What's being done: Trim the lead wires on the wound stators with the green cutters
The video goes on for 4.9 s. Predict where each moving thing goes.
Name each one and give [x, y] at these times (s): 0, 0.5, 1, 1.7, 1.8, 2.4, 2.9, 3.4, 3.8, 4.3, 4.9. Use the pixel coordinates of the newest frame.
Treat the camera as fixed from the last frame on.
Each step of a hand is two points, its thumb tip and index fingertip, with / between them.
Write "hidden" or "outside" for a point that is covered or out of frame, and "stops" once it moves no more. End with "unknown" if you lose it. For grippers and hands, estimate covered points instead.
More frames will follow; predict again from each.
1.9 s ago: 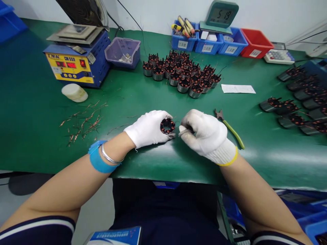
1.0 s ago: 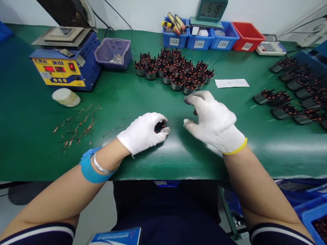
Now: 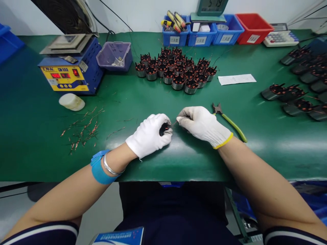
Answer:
copper-wound stator: [165, 129] [165, 128] [164, 128] [165, 130] [164, 131] [163, 127] [168, 123] [167, 117] [165, 127] [161, 129] [164, 125]
left hand: [169, 131]/[168, 126] [167, 129]/[168, 127] [166, 131]/[168, 128] [166, 135]/[170, 124] [164, 140]/[171, 117] [164, 117]/[168, 121] [156, 117]/[150, 125] [172, 134]/[170, 107] [155, 104]/[163, 125] [159, 104]/[169, 123] [175, 133]/[171, 112]
right hand: [178, 118]/[179, 122] [176, 131]/[175, 128] [183, 128]/[182, 122] [162, 133]/[171, 136] [163, 132]/[171, 135] [171, 124]/[174, 129] [178, 120]/[182, 126] [177, 120]/[181, 126] [175, 125]/[180, 131] [173, 127]/[179, 132] [174, 122]/[177, 128]

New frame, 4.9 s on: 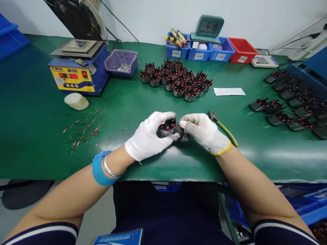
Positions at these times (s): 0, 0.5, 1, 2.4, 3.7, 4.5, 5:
green-handled cutters: [219, 125] [219, 125] [219, 125] [178, 142] [180, 136] [181, 140] [214, 114]
copper-wound stator: [167, 127] [166, 129] [160, 126] [160, 123] [258, 106] hidden hidden
left hand: [177, 135]/[174, 116] [179, 132]/[174, 126] [168, 130]/[164, 117] [163, 123]/[163, 122] [153, 97]/[148, 95] [164, 107]/[151, 95] [211, 122]/[196, 104]
right hand: [177, 125]/[178, 130] [180, 129]/[174, 124] [202, 132]/[220, 115] [172, 148]/[170, 142] [246, 110]/[260, 100] [173, 162]/[169, 128] [216, 115]/[220, 107]

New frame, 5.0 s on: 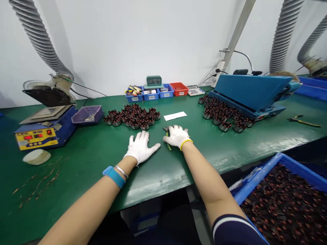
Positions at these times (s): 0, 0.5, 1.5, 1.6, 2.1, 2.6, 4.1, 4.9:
green-handled cutters: [168, 136] [179, 133] [173, 133] stops
copper-wound stator: [145, 125] [145, 125] [145, 125] [145, 125] [145, 127] [132, 137] [123, 163] [122, 163]
left hand: [159, 144]/[149, 133] [108, 168]/[85, 156] [145, 149]/[132, 135] [143, 146]/[132, 133] [135, 137]/[130, 131] [138, 139]/[129, 125] [120, 170]/[121, 143] [124, 169]/[121, 140]
right hand: [164, 137]/[169, 130] [162, 136]/[166, 124] [146, 131]/[154, 124] [146, 130]/[154, 124] [140, 130]/[149, 120] [140, 137]/[138, 128] [136, 165]/[136, 166] [133, 160]/[133, 159]

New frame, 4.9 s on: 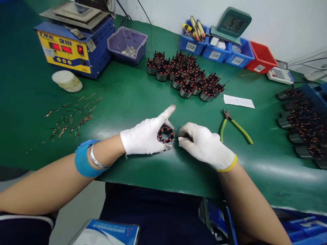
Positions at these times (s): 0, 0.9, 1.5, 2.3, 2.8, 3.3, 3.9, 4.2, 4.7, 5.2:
left hand: [171, 146]/[174, 105] [173, 146]/[167, 98] [172, 146]/[168, 97] [172, 148]/[170, 98] [171, 147]/[171, 99] [167, 145]/[171, 101] [156, 125]/[159, 111] [169, 133]/[172, 110] [174, 139]/[175, 127] [173, 138]/[174, 129]
right hand: [181, 138]/[177, 136] [177, 135]/[173, 122] [183, 131]/[180, 116] [173, 126]/[172, 125] [185, 129]/[190, 116] [176, 140]/[172, 136] [177, 136]/[177, 141] [179, 137]/[178, 141] [190, 139]/[188, 142] [185, 126]/[183, 127]

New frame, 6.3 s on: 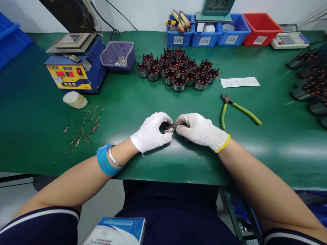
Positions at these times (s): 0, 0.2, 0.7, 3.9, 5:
copper-wound stator: [165, 127] [164, 128] [165, 130] [161, 133] [160, 133]
right hand: [179, 129]/[176, 130] [181, 134]/[179, 135] [168, 132]/[173, 137] [176, 133]/[177, 137] [174, 131]/[167, 121]

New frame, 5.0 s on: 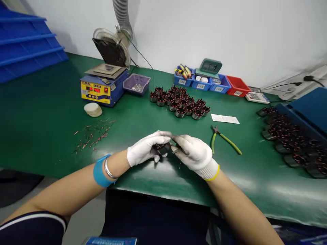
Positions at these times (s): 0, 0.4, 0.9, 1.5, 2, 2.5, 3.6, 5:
green-handled cutters: [221, 138] [221, 138] [221, 138] [221, 138] [221, 138] [221, 138] [172, 154] [183, 158]
copper-wound stator: [163, 148] [165, 141] [163, 145] [161, 150] [157, 134] [155, 134] [156, 135] [151, 140]
left hand: [168, 138]/[171, 136] [172, 135]/[169, 138] [173, 136]/[169, 144] [169, 138]/[165, 143] [165, 137]/[161, 132] [159, 138]/[159, 140] [162, 136]/[162, 139] [149, 110]/[150, 115]
right hand: [175, 148]/[170, 139] [176, 144]/[172, 137] [172, 141]/[169, 141] [173, 151]/[172, 151] [206, 144]/[221, 130] [211, 149]/[230, 137] [169, 160]/[166, 151] [150, 145]/[150, 130]

